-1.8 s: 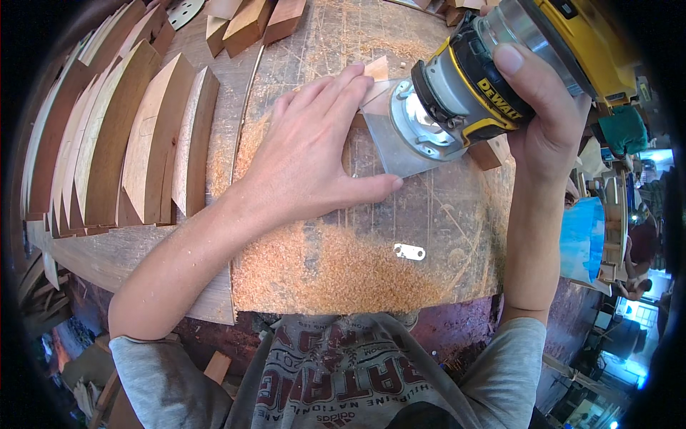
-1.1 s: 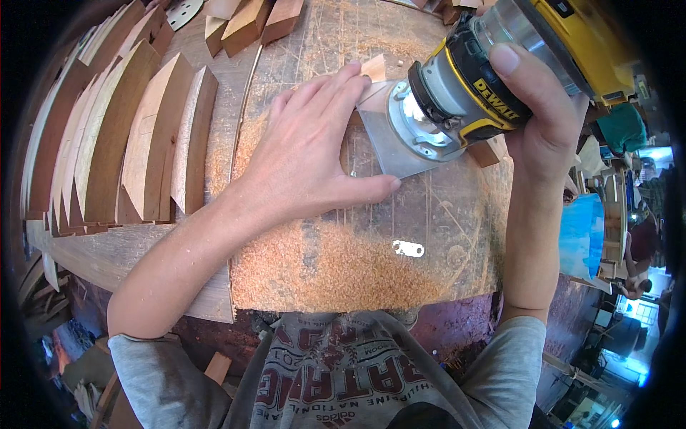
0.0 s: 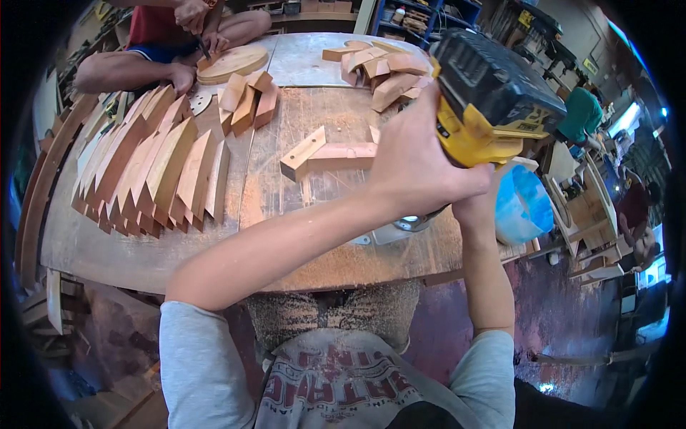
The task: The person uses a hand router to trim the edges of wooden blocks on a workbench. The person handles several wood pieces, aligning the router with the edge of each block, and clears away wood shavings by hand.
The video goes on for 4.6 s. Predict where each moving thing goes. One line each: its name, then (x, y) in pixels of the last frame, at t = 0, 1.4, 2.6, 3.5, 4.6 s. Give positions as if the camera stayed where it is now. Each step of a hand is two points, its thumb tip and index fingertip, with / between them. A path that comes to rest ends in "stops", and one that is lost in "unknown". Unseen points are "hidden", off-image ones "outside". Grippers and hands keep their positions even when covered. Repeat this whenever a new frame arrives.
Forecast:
yellow and black DeWalt trim router: (466, 134) (485, 176) stops
small flat metal hanger plate: (361, 240) (365, 244) (375, 244) (367, 218) (364, 211)
mitered pinkish wooden block: (345, 157) (345, 157) (357, 174) (356, 199) (366, 193)
left hand: (486, 164)/(455, 94) (357, 241)/(357, 233) (344, 195)/(345, 154) (353, 228)/(340, 177) (353, 220)/(350, 177)
right hand: (436, 158)/(447, 131) (458, 231)/(476, 224) (380, 250)/(383, 242) (374, 222)/(370, 214) (368, 222)/(365, 216)

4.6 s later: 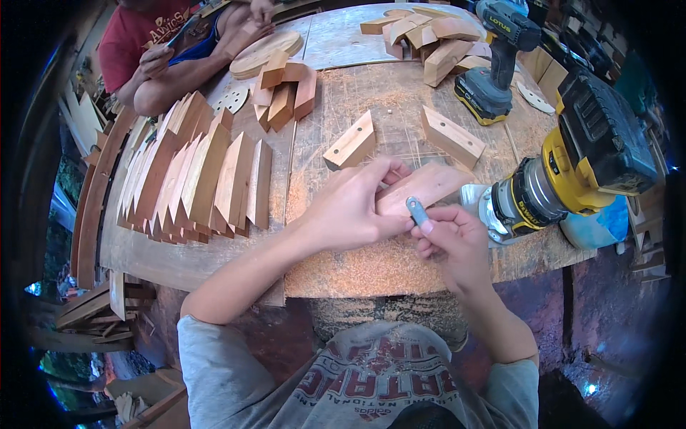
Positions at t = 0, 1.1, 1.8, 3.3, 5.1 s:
small flat metal hanger plate: (417, 211) (388, 241) hidden (397, 208) (411, 255)
mitered pinkish wooden block: (418, 191) (391, 222) (398, 172) (397, 188) (387, 45)
left hand: (405, 222)/(400, 169) (375, 240)/(392, 171) (343, 205)/(318, 142) (372, 188)/(381, 166) (392, 7)/(373, 0)
right hand: (423, 222)/(420, 214) (406, 233)/(401, 195) (410, 213)/(401, 172) (409, 215)/(398, 221) (414, 260)/(421, 263)

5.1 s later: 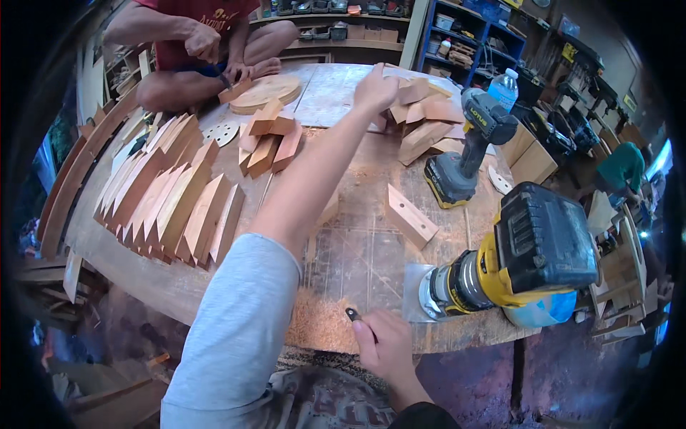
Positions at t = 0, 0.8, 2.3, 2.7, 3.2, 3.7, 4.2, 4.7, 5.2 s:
yellow and black DeWalt trim router: (495, 270) (495, 270) (495, 270) (494, 268) (478, 258) (477, 262) (478, 255) (395, 186) (405, 165)
small flat metal hanger plate: (355, 317) (338, 300) stops
mitered pinkish wooden block: hidden (309, 94) (374, 217) (375, 216) (379, 217) (379, 216) (375, 217) (323, 220) hidden
left hand: (397, 80)/(383, 68) (307, 95)/(309, 83) (355, 226)/(355, 198) (357, 224)/(360, 195) (359, 222)/(356, 197) (358, 223)/(358, 198) (356, 215)/(359, 187) (373, 154)/(387, 128) (433, 186)/(414, 104)
right hand: (357, 322)/(363, 326) (375, 318)/(376, 305) (501, 332)/(533, 302) (481, 302)/(534, 251) (470, 291)/(504, 241) (467, 287)/(508, 241) (478, 272)/(507, 224) (402, 197)/(418, 146) (394, 187)/(413, 144)

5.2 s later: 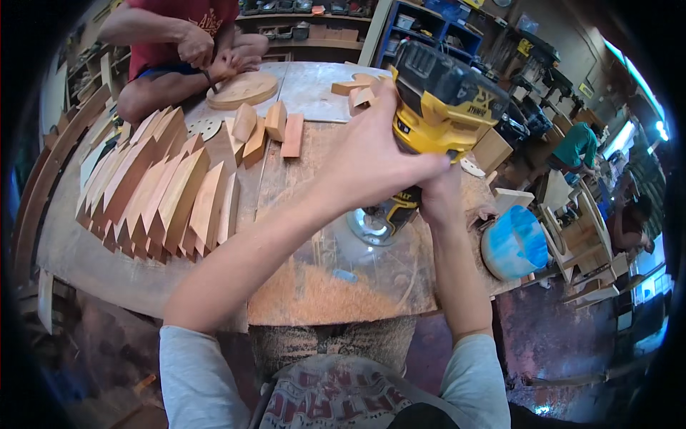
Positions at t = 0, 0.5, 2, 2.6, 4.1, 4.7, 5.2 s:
yellow and black DeWalt trim router: (423, 139) (429, 131) (434, 120) (401, 151) (406, 145) stops
left hand: (438, 156)/(413, 96) (449, 153)/(406, 83) (426, 157)/(356, 80) (348, 221)/(322, 165) (344, 228)/(326, 181) stops
right hand: (397, 162)/(406, 128) (405, 142)/(407, 122) (402, 155)/(410, 136) (375, 149)/(390, 126) (385, 144)/(391, 124) (380, 144)/(390, 122) (378, 142)/(389, 120)

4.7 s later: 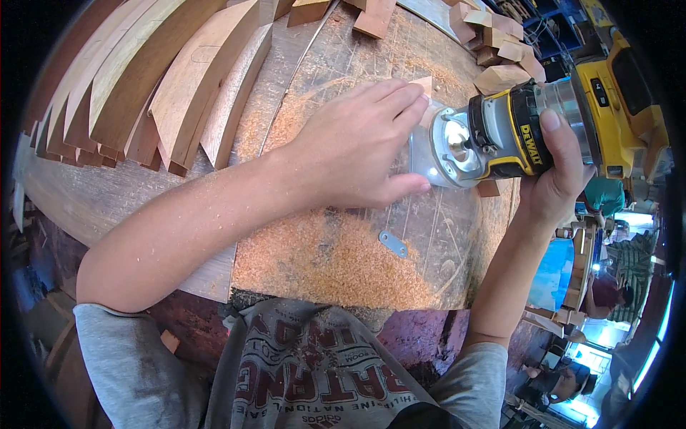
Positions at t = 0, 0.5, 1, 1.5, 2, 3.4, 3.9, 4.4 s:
yellow and black DeWalt trim router: (552, 127) (551, 124) (550, 123) (548, 121) stops

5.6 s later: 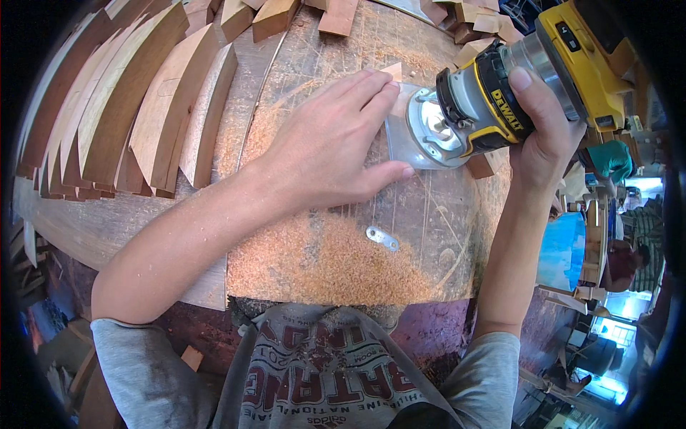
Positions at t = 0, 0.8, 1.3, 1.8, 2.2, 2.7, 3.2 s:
yellow and black DeWalt trim router: (523, 89) (602, 111) (641, 244) (586, 239) stops
small flat metal hanger plate: (382, 238) (382, 238) (382, 238) (382, 238) (382, 238) (382, 233) (442, 189)
mitered pinkish wooden block: hidden hidden hidden (434, 136) (432, 142) (417, 108) (398, 143)
left hand: (404, 165)/(395, 80) (512, 147)/(478, 8) (602, 201)/(610, 92) (406, 140)/(419, 108) (419, 150)/(418, 110) (452, 115)/(425, 99) (395, 84)/(405, 120)
right hand: (523, 74)/(532, 54) (506, 83)/(536, 44) (556, 183)/(579, 146) (539, 224)/(567, 195) (548, 260)/(576, 249) (399, 233)/(397, 223) (445, 193)/(454, 181)

